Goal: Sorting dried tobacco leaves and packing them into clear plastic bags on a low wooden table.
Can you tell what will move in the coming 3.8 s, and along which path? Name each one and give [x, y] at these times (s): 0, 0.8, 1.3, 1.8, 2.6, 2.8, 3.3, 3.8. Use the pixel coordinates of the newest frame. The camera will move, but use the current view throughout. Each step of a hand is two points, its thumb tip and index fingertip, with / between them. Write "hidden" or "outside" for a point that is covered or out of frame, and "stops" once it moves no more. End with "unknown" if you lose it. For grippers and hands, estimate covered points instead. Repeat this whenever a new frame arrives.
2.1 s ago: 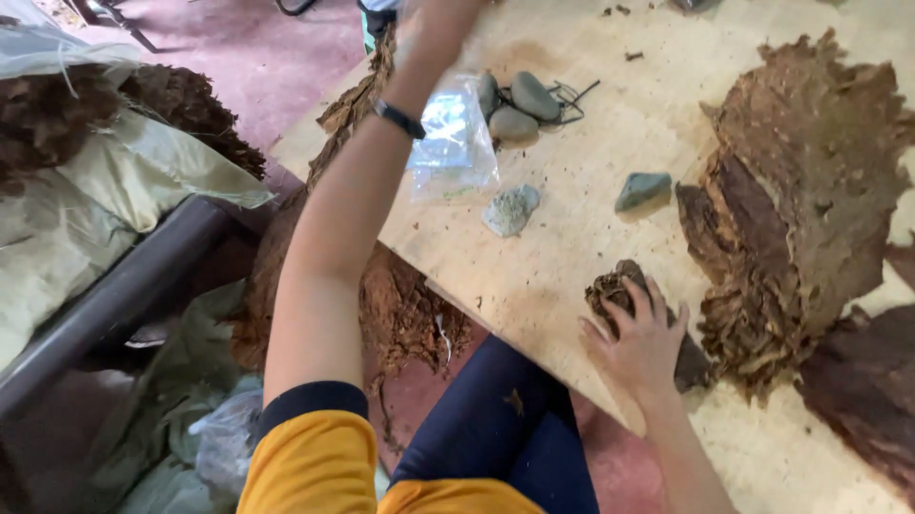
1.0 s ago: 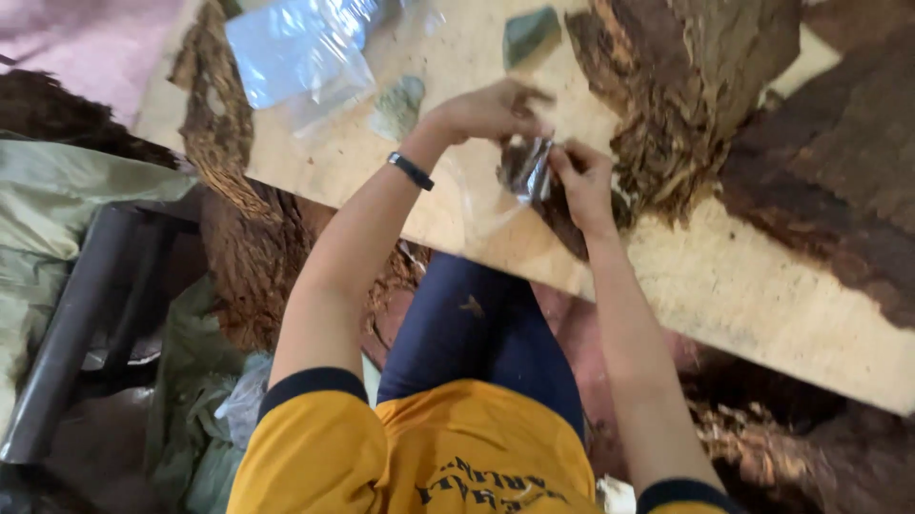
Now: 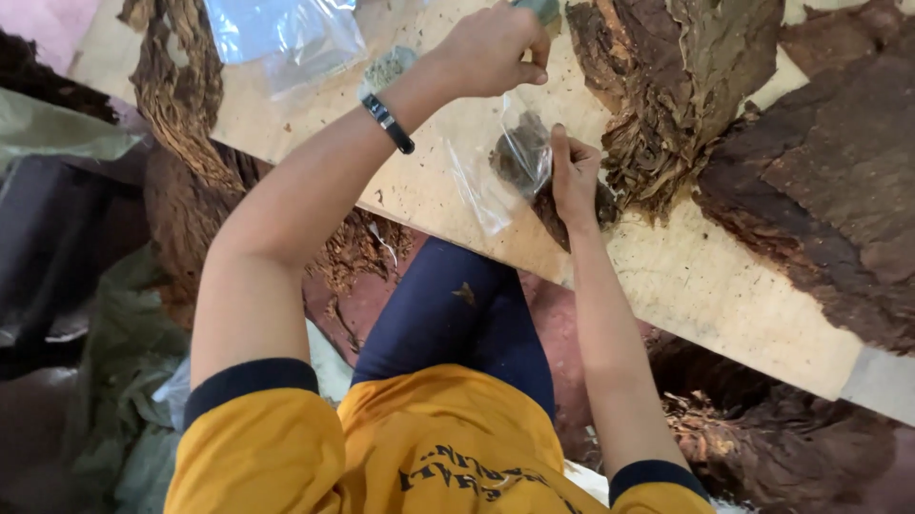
folded dark tobacco leaf bundle: [550, 183] [556, 173] [551, 175] [557, 179] [532, 204] [524, 197] [534, 200] [547, 186]
clear plastic bag: [497, 164] [492, 174] [495, 143] [505, 92] [499, 100] [480, 68] [561, 88] [564, 92]
left hand: [536, 81]/[534, 72] [484, 124]/[502, 105] [501, 88]/[557, 57] unknown
right hand: [559, 132]/[547, 162] [560, 130]/[560, 120] [549, 137]/[544, 131] [553, 135]/[555, 136] [540, 139]/[547, 140] [549, 133]/[556, 139] [572, 134]/[578, 128] [537, 155]/[535, 126]

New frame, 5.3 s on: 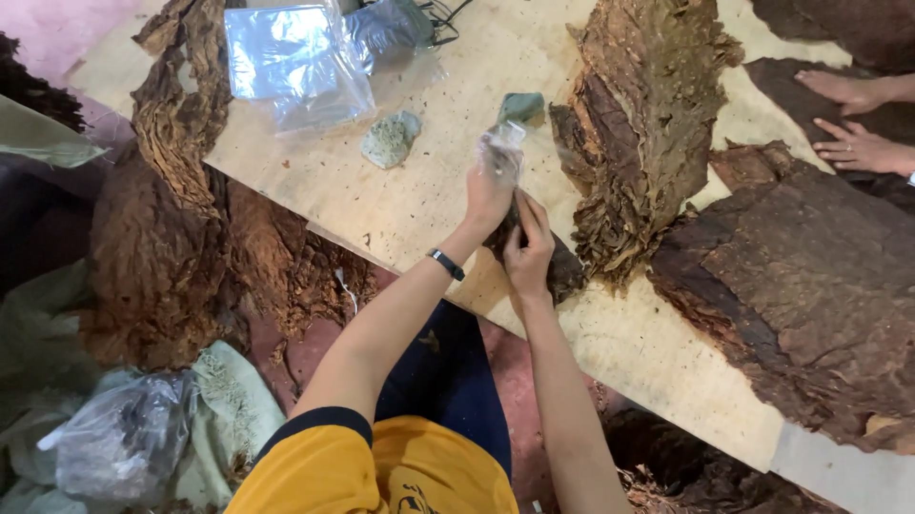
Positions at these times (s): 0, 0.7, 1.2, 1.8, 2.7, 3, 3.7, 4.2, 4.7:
folded dark tobacco leaf bundle: [535, 254] [535, 254] [535, 254] [556, 236] [548, 240] [541, 243] [556, 235] [551, 245] [529, 288]
clear plastic bag: [500, 154] [469, 167] [476, 154] [483, 222] [476, 211] [418, 106] [543, 152] [539, 149] [543, 172]
left hand: [516, 159]/[491, 137] [470, 106]/[489, 98] [452, 114]/[480, 80] [428, 176]/[451, 155] [390, 177]/[407, 141] [371, 96]/[347, 59] [554, 237]/[570, 221] [549, 249]/[562, 229] [522, 299]/[517, 288]
right hand: [523, 223]/[513, 190] [502, 243]/[487, 255] [521, 242]/[507, 226] [556, 207]/[551, 203] [559, 204]/[570, 196] [563, 207]/[573, 195] [582, 209]/[582, 206] [565, 206]/[560, 199] [575, 201]/[572, 187]

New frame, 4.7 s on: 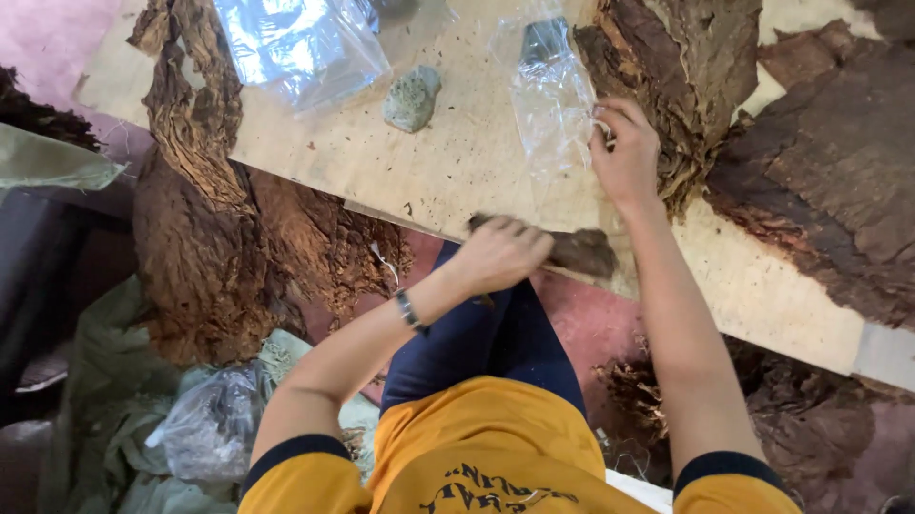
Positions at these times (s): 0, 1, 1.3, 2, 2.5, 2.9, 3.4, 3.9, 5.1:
folded dark tobacco leaf bundle: [546, 247] [515, 202] [469, 171] [481, 175] [489, 184] [496, 177] [513, 167] [504, 173] [566, 214]
clear plastic bag: [550, 103] [548, 89] [560, 78] [585, 88] [609, 103] [617, 100] [582, 129] [525, 180] [582, 226]
left hand: [547, 251]/[541, 240] [509, 212]/[508, 210] [493, 158]/[497, 165] [488, 165]/[486, 170] [470, 194]/[435, 191] [474, 210]/[447, 189] [457, 198]/[461, 199] [473, 209]/[472, 199] [522, 283]/[508, 228]
right hand: [592, 129]/[587, 114] [551, 175]/[534, 128] [544, 173]/[516, 132] [535, 183]/[527, 147] [526, 197]/[507, 154] [535, 201]/[511, 152] [510, 230]/[479, 196] [484, 296]/[456, 274] [519, 237]/[552, 208]

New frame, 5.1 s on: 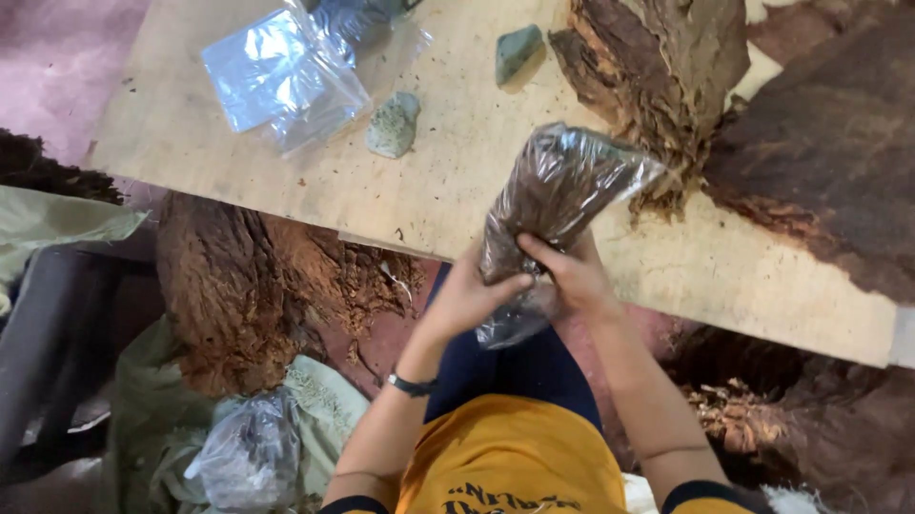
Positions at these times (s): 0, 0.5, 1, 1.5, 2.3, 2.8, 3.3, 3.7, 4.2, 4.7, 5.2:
folded dark tobacco leaf bundle: [550, 204] [560, 203] outside outside outside stops
clear plastic bag: [555, 214] [566, 207] outside outside stops
large light brown tobacco leaf: [683, 57] [683, 57] [683, 57] [683, 57] [683, 57] [683, 57] [683, 57] [687, 12] [621, 27] [524, 151] [561, 142]
left hand: [522, 279]/[502, 226] [521, 295]/[536, 290] [436, 63]/[418, 66] [514, 160]/[492, 128] [514, 159]/[493, 123] [513, 165]/[491, 129] [514, 165]/[492, 128] [545, 180]/[530, 119] [557, 102]/[557, 98] [345, 124]/[363, 142] [404, 135]/[398, 157]
right hand: [513, 233]/[545, 199] [546, 213]/[565, 182] [650, 204]/[656, 189] [668, 204]/[673, 188] [551, 211]/[576, 177] [678, 176]/[703, 167] [720, 151]/[753, 136] [664, 173]/[673, 166] [646, 241]/[613, 220] [630, 194]/[663, 175] [648, 224]/[664, 218]

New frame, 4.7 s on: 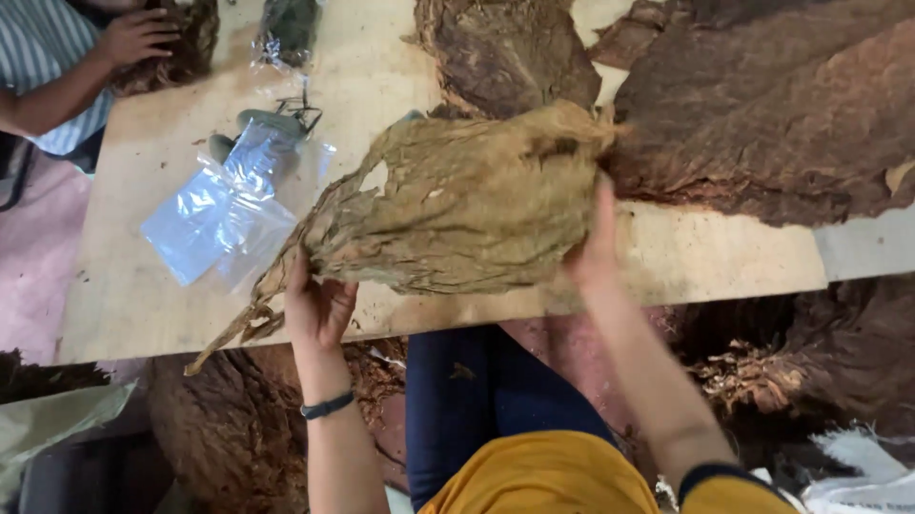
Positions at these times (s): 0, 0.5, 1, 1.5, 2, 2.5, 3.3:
large light brown tobacco leaf: [457, 207] [485, 190] [516, 220] [486, 226] [462, 222] [436, 224] [429, 218]
left hand: [295, 239]/[317, 248] [355, 228]/[356, 248] [399, 263]/[357, 230] [418, 260]/[376, 223] [441, 220]/[454, 208] [414, 218]/[435, 213] [420, 203]/[422, 221]
right hand: [571, 209]/[592, 183] [597, 229]/[614, 217] [644, 239]/[676, 212] [561, 223]/[594, 210] [505, 230]/[493, 208] [541, 211]/[586, 161] [572, 156]/[566, 128]

